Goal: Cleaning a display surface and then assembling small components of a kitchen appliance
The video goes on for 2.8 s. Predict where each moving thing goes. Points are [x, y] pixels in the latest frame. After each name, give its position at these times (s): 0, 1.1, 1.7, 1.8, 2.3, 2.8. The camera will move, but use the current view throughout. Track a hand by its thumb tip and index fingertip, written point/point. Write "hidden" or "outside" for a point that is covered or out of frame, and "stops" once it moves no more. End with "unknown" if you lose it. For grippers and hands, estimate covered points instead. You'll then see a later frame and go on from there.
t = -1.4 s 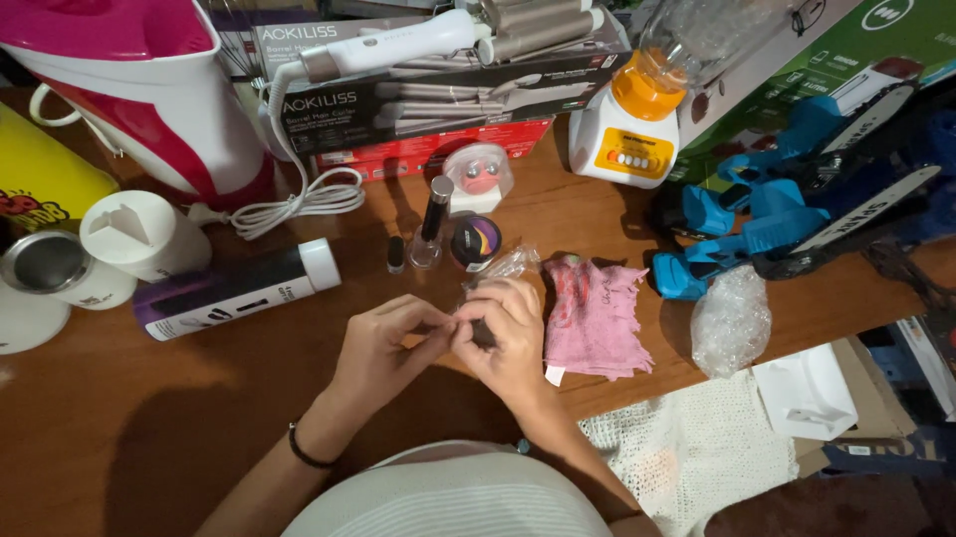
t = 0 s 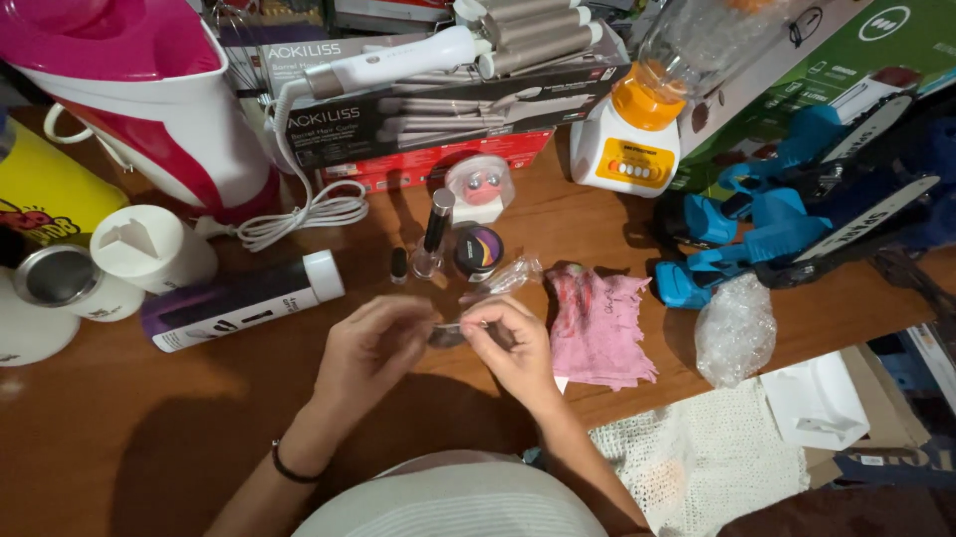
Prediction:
small clear plastic bag with dark parts: [447, 333] [452, 336] [458, 353] [453, 351] [438, 358] [437, 357]
left hand: [426, 336]/[429, 310] [429, 331]/[427, 330] [447, 358]/[451, 341] [446, 354]/[449, 342] [427, 342]/[433, 313] [434, 352]/[436, 341]
right hand: [462, 327]/[463, 323] [475, 332]/[475, 329] [484, 323]/[490, 306] [485, 325]/[479, 319] [445, 356]/[448, 333] [449, 351]/[446, 343]

